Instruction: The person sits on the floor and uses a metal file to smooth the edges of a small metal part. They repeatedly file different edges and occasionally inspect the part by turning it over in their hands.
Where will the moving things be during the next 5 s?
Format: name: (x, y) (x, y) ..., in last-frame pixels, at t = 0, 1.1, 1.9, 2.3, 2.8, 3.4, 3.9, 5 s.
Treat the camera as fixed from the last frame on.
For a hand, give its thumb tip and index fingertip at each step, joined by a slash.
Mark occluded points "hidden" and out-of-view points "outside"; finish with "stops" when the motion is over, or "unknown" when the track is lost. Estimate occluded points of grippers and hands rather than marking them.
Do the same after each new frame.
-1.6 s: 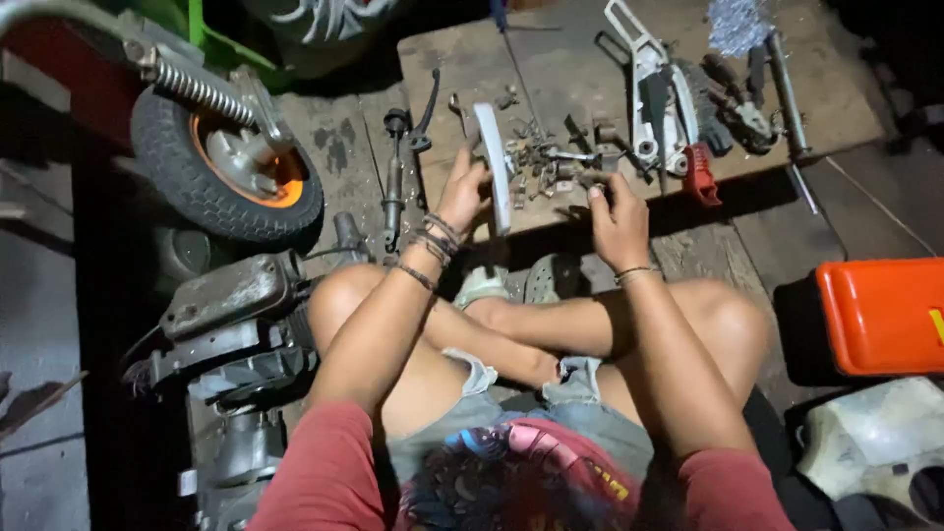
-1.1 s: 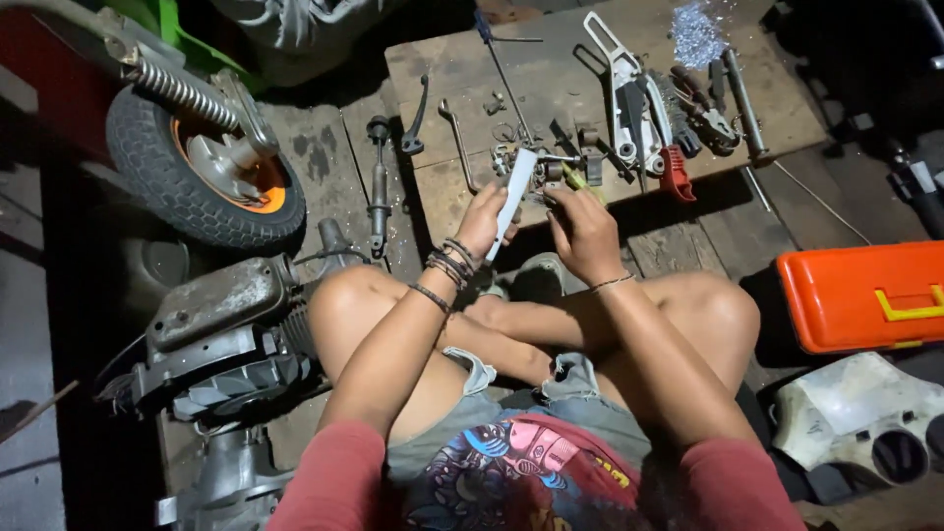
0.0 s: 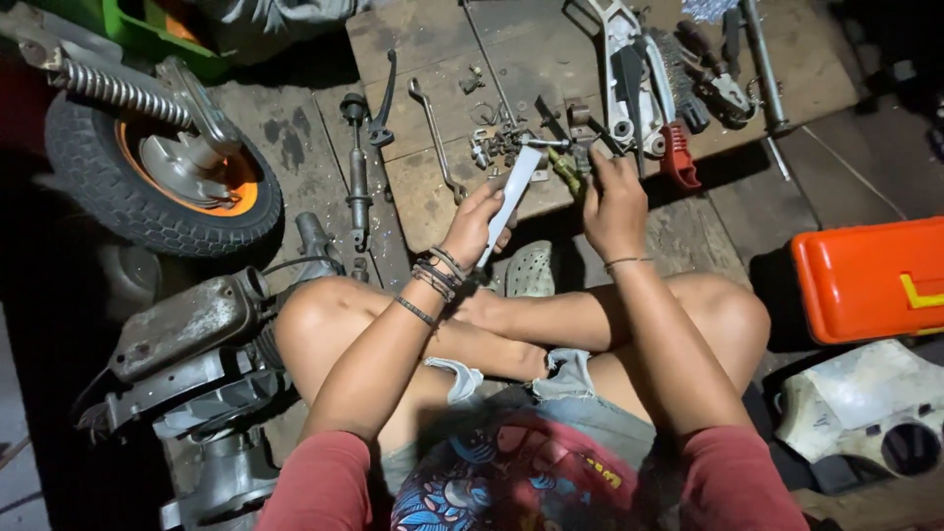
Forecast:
small silver metal part: (510, 198) (498, 180) (514, 173) (510, 180) stops
flat dark file: (627, 75) (638, 83) (512, 192) (536, 189) (536, 187) (530, 189) (543, 171) (517, 198)
left hand: (497, 195)/(509, 180) (493, 184)/(497, 165) (498, 209)/(509, 194) (500, 203)/(508, 177) (498, 208)/(505, 191) (494, 209)/(501, 182) (495, 212)/(503, 191) (489, 216)/(498, 189)
right hand: (596, 187)/(593, 151) (643, 126)/(650, 105) (536, 223)/(524, 188) (552, 216)/(558, 179) (554, 210)/(556, 179) (547, 217)/(547, 180) (564, 201)/(565, 160) (538, 224)/(536, 187)

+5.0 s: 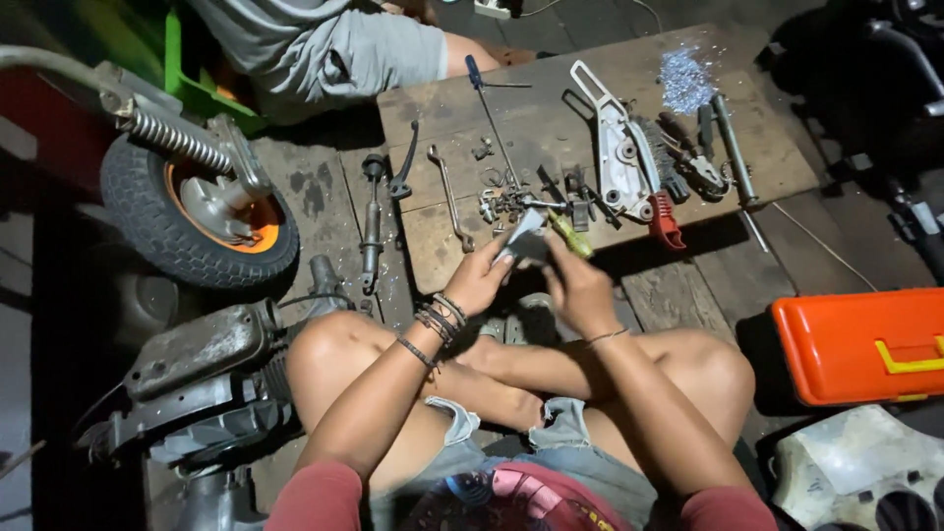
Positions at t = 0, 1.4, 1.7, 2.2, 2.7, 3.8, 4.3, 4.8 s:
flat dark file: (531, 246) (535, 245) (537, 244) (535, 242) (526, 247) (549, 228) (549, 232) (539, 240)
right hand: (549, 272)/(549, 237) (554, 269)/(551, 233) (556, 270)/(554, 235) (554, 267)/(553, 229) (544, 274)/(540, 240) (570, 253)/(567, 216) (568, 261)/(567, 225) (558, 267)/(557, 229)

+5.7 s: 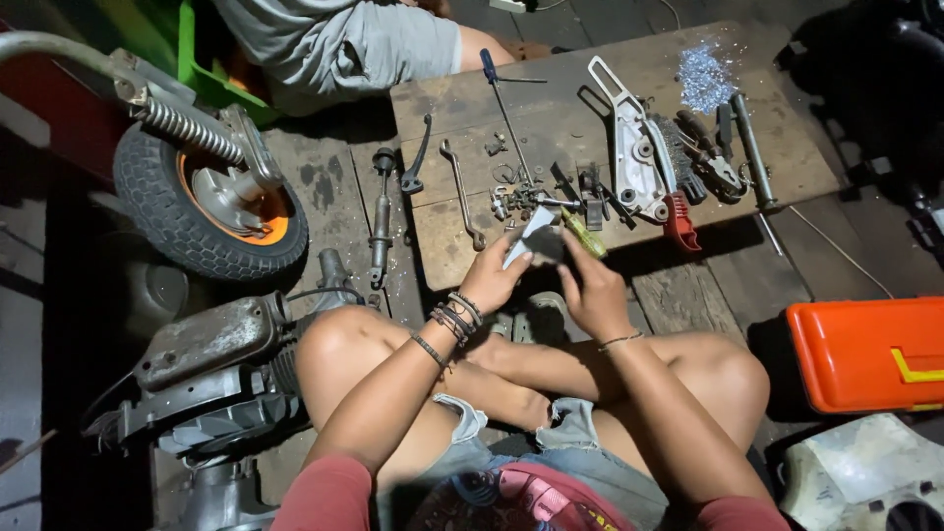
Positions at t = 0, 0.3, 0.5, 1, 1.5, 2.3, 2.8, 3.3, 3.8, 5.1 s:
flat dark file: (546, 242) (538, 252) (539, 251) (539, 251) (541, 248) (540, 251) (541, 251) (545, 256) stops
right hand: (564, 271)/(564, 233) (556, 274)/(552, 240) (557, 275)/(551, 239) (557, 278)/(554, 241) (563, 272)/(558, 236) (561, 275)/(555, 238) (560, 276)/(554, 238) (554, 279)/(562, 251) (563, 278)/(564, 254) (556, 274)/(559, 259)

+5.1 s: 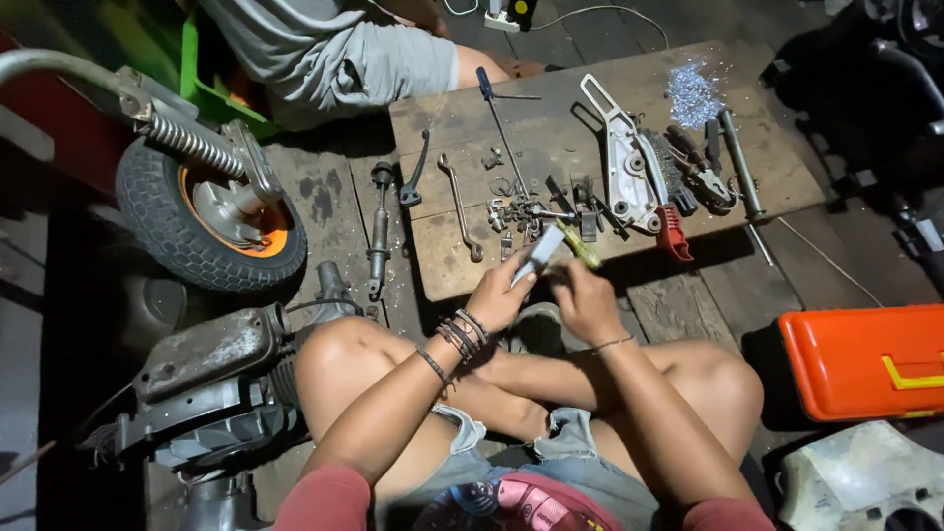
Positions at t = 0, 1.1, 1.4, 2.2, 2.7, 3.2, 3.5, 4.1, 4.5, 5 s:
flat dark file: (549, 270) (583, 253) (575, 244) (541, 277) (555, 265) (556, 259) (563, 275) (544, 281) (558, 265) (539, 282)
left hand: (528, 280)/(534, 252) (529, 283)/(522, 246) (537, 291)/(528, 251) (538, 292)/(538, 248) (537, 292)/(538, 248) (540, 298)/(534, 251) (534, 285)/(525, 246) (544, 298)/(536, 252) stops
right hand: (556, 285)/(559, 270) (589, 270)/(590, 268) (577, 262)/(582, 264) (554, 288)/(555, 280) (561, 278)/(569, 272) (568, 272)/(565, 265) (566, 281)/(567, 279) (557, 288)/(560, 282) (566, 277)/(567, 278) (547, 293)/(552, 294)

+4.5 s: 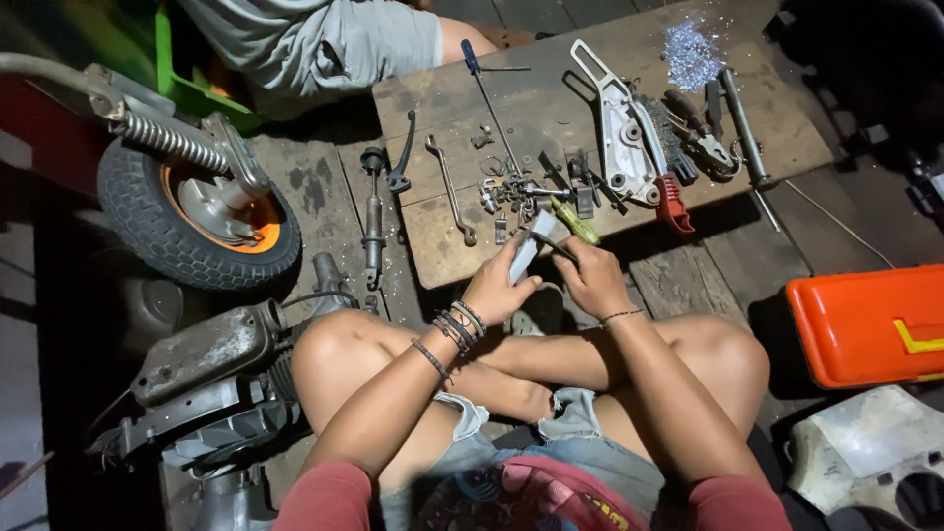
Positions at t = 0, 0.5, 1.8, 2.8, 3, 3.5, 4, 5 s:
flat dark file: (552, 245) (533, 263) (582, 217) (574, 228) (532, 261) (543, 247) (568, 225) (589, 223)
right hand: (561, 257)/(562, 258) (541, 274)/(546, 274) (591, 231)/(591, 241) (579, 243)/(579, 251) (541, 267)/(542, 269) (551, 257)/(555, 263) (568, 242)/(574, 255) (592, 235)/(586, 245)

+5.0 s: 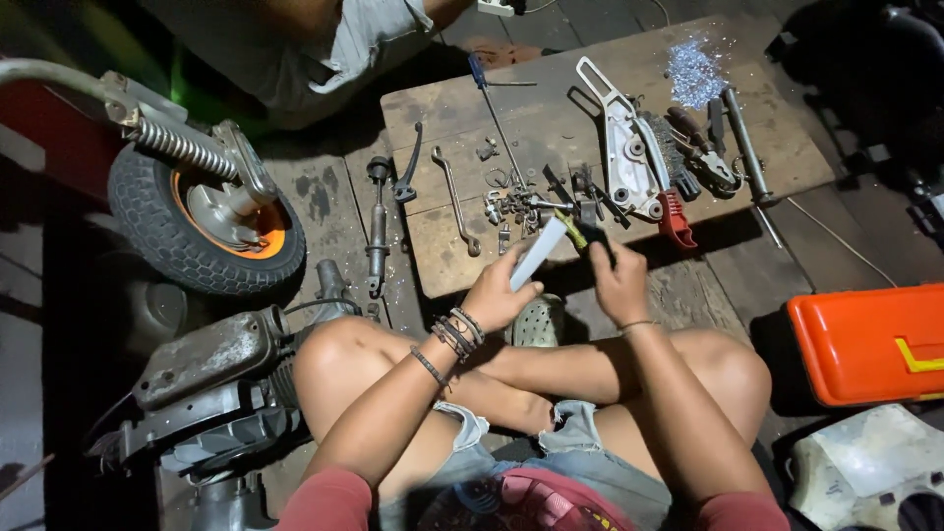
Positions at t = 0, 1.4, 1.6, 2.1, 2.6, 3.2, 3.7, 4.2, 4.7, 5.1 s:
small silver metal part: (537, 252) (521, 245) (533, 253) (531, 247) (528, 243) (525, 246) (532, 246) (532, 248) (544, 261) (534, 232)
flat dark file: (592, 233) (558, 269) (562, 254) (576, 237) (605, 226) (551, 257) (548, 247) (570, 233) (610, 209) (619, 221)
left hand: (542, 288)/(532, 246) (522, 279)/(512, 241) (538, 294)/(529, 247) (531, 283)/(525, 237) (534, 278)/(526, 231) (528, 275)/(521, 239) (530, 281)/(524, 240) (532, 283)/(528, 241) (535, 292)/(538, 255) (518, 254)/(518, 232)
right hand: (595, 245)/(589, 254) (566, 280)/(569, 284) (569, 264)/(576, 273) (582, 254)/(588, 266) (601, 240)/(612, 248) (561, 272)/(562, 263) (557, 257)/(557, 243) (580, 247)/(582, 234) (618, 230)/(622, 220) (625, 245)/(630, 223)

